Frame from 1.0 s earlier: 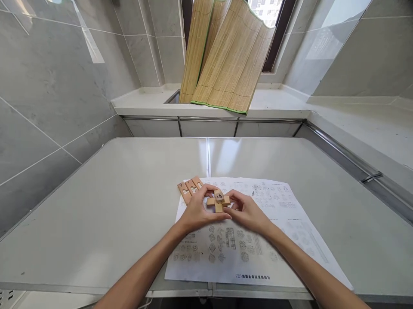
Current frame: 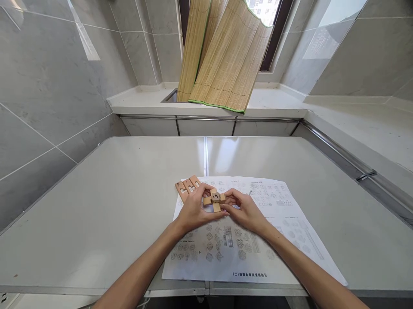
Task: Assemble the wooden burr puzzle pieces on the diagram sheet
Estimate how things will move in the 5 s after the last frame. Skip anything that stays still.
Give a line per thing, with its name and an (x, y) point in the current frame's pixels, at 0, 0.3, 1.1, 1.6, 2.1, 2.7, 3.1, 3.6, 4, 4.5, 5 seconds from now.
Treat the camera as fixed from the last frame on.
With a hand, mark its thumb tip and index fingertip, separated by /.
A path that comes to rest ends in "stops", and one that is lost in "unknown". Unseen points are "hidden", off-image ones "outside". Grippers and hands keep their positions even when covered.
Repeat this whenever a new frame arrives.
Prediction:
light wooden notched piece with round mark: (216, 198) (211, 199) (223, 182) (218, 188) (224, 190) (223, 195) (223, 197) (221, 198) (208, 208) stops
light wooden notched piece: (216, 204) (215, 205) (212, 197) (212, 197) (212, 197) (212, 197) (216, 197) (214, 200) (202, 205) stops
light wooden C-shaped piece: (211, 200) (217, 199) (227, 185) (218, 183) (207, 185) (208, 191) (210, 196) (209, 202) (195, 208) stops
left hand: (228, 214)/(214, 194) (226, 216)/(214, 195) (219, 206)/(217, 186) (212, 192)/(213, 194) (207, 189)/(204, 194) (209, 196)/(203, 202) (215, 199)/(205, 203) (208, 191)/(214, 193) (193, 177)/(199, 183) (177, 171)/(180, 176) (182, 175)/(181, 177)
right hand: (220, 205)/(221, 203) (221, 203)/(218, 200) (227, 191)/(225, 187) (223, 196)/(221, 193) (226, 196)/(233, 198) (226, 201)/(236, 204) (223, 205)/(235, 208) (222, 208)/(221, 204) (218, 222)/(207, 213) (223, 207)/(217, 209) (225, 206)/(218, 207)

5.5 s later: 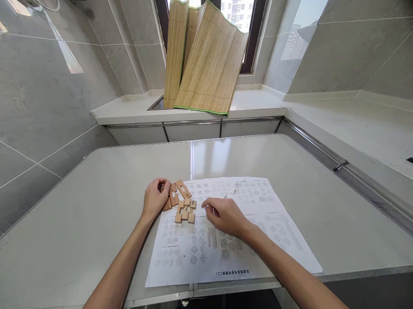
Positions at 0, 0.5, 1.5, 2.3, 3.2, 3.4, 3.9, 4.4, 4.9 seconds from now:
brown slotted wooden plank with logo: (166, 203) (166, 203) (166, 203) (171, 192) (172, 192) hidden hidden hidden hidden
left hand: (170, 182)/(170, 184) (172, 182)/(171, 184) (173, 183)/(172, 186) (184, 187)/(179, 181) (184, 189)/(182, 179) (188, 192)/(187, 181) (189, 195)/(188, 183) (187, 195)/(186, 182) (185, 195)/(184, 184)

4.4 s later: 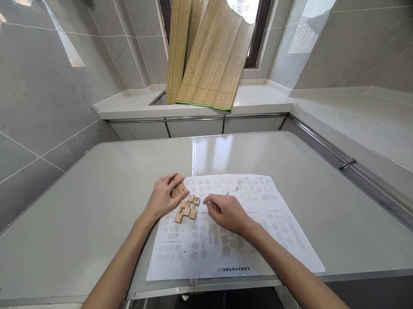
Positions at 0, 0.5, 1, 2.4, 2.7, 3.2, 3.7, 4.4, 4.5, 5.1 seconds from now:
brown slotted wooden plank with logo: hidden hidden (172, 191) (173, 191) (172, 191) (171, 191) (171, 189) (221, 198) (222, 196) (219, 193)
brown slotted wooden plank: (176, 191) (174, 190) (176, 188) (176, 189) (176, 191) (174, 188) (174, 186) (228, 197) (229, 194) (230, 188)
brown wooden plank with oblong slot: (182, 187) (181, 187) (181, 185) (180, 185) (181, 186) (177, 183) (178, 183) (229, 196) (230, 193) (233, 182)
left hand: (187, 192)/(186, 178) (186, 191)/(184, 180) (186, 191)/(179, 176) (186, 194)/(181, 175) (186, 192)/(183, 176) (182, 191)/(176, 172) (183, 189)/(177, 170) (234, 202)/(232, 169) (236, 199)/(232, 169) (225, 197)/(218, 175)
right hand: (210, 204)/(204, 206) (211, 204)/(204, 206) (210, 204)/(204, 206) (210, 203)/(204, 204) (210, 203)/(204, 204) (211, 203)/(204, 204) (211, 203)/(203, 204) (223, 174)/(213, 178) (224, 173)/(217, 176) (226, 176)/(223, 172)

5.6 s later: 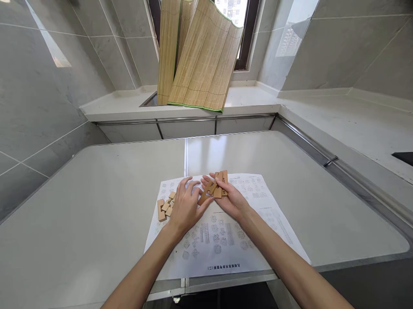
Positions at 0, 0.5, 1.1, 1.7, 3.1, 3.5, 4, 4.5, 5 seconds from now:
brown slotted wooden plank with logo: (207, 192) (202, 188) (200, 184) (204, 184) (202, 202) (199, 196) (202, 188) (202, 187) (207, 186)
brown slotted wooden plank: (217, 190) (217, 187) (207, 192) (204, 195) (190, 224) stops
brown wooden plank with oblong slot: (223, 181) (220, 181) (214, 188) (213, 188) hidden (206, 181) (209, 178) (209, 178) (203, 184)
left hand: (211, 198)/(205, 195) (206, 191)/(205, 199) (202, 186)/(202, 197) (204, 186)/(208, 191) (210, 197)/(207, 209) (198, 185)/(197, 202) (201, 186)/(206, 199) (200, 186)/(204, 200) (202, 188)/(203, 202)
right hand: (216, 178)/(212, 173) (218, 172)/(214, 182) (204, 186)/(206, 194) (208, 182)/(207, 193) unknown

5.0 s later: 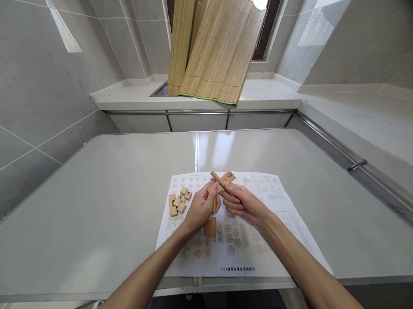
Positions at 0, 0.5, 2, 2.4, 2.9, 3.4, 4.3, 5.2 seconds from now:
brown slotted wooden plank with logo: (222, 183) (222, 180) (212, 173) (211, 173) (213, 175) (212, 177) (213, 178) (221, 183)
brown slotted wooden plank: (210, 225) (210, 225) (230, 174) (229, 173) (229, 174) (223, 179) (224, 186) (224, 191)
brown wooden plank with oblong slot: (219, 180) (219, 185) (213, 179) (213, 179) (213, 181) (210, 183) (211, 186) (220, 189)
left hand: (218, 184)/(217, 199) (216, 182)/(218, 196) (218, 183)/(219, 191) (218, 183)/(221, 188) (217, 184)/(220, 184) (219, 186)/(220, 196) (221, 190)/(219, 208) (227, 196)/(223, 215)
right hand: (224, 182)/(226, 194) (224, 179)/(223, 196) (234, 178)/(226, 166) (231, 180)/(224, 167) (230, 180)/(224, 167) (226, 181)/(218, 171) (223, 191)/(215, 176) (221, 198)/(214, 183)

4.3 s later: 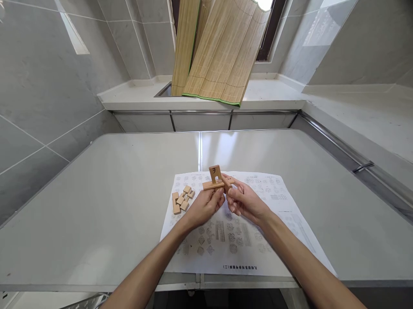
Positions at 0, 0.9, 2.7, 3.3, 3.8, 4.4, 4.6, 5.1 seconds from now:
light wooden notched piece with round mark: (187, 202) (187, 202) (187, 202) (187, 202) (187, 202) (187, 200) (189, 198) (223, 197)
light wooden notched piece: (183, 196) (183, 196) (183, 196) (183, 196) (183, 196) (183, 196) (185, 195) (220, 194)
brown slotted wooden plank with logo: (216, 177) (224, 182) (269, 169) stops
brown slotted wooden plank: (226, 185) (227, 189) (268, 172) stops
brown wooden plank with oblong slot: (214, 185) (223, 188) (271, 171) stops
left hand: (224, 189)/(221, 206) (230, 195)/(225, 213) (230, 198)/(233, 204) (236, 211)/(225, 220) (199, 205)/(194, 185) (191, 201)/(195, 191) (192, 199)/(196, 190) (224, 199)/(231, 190)
right hand: (226, 189)/(218, 175) (224, 196)/(217, 182) (243, 173)/(244, 165) (222, 189)/(221, 194) (222, 188)/(220, 194) (223, 188)/(220, 195) (222, 188)/(220, 195) (228, 180)/(225, 186)

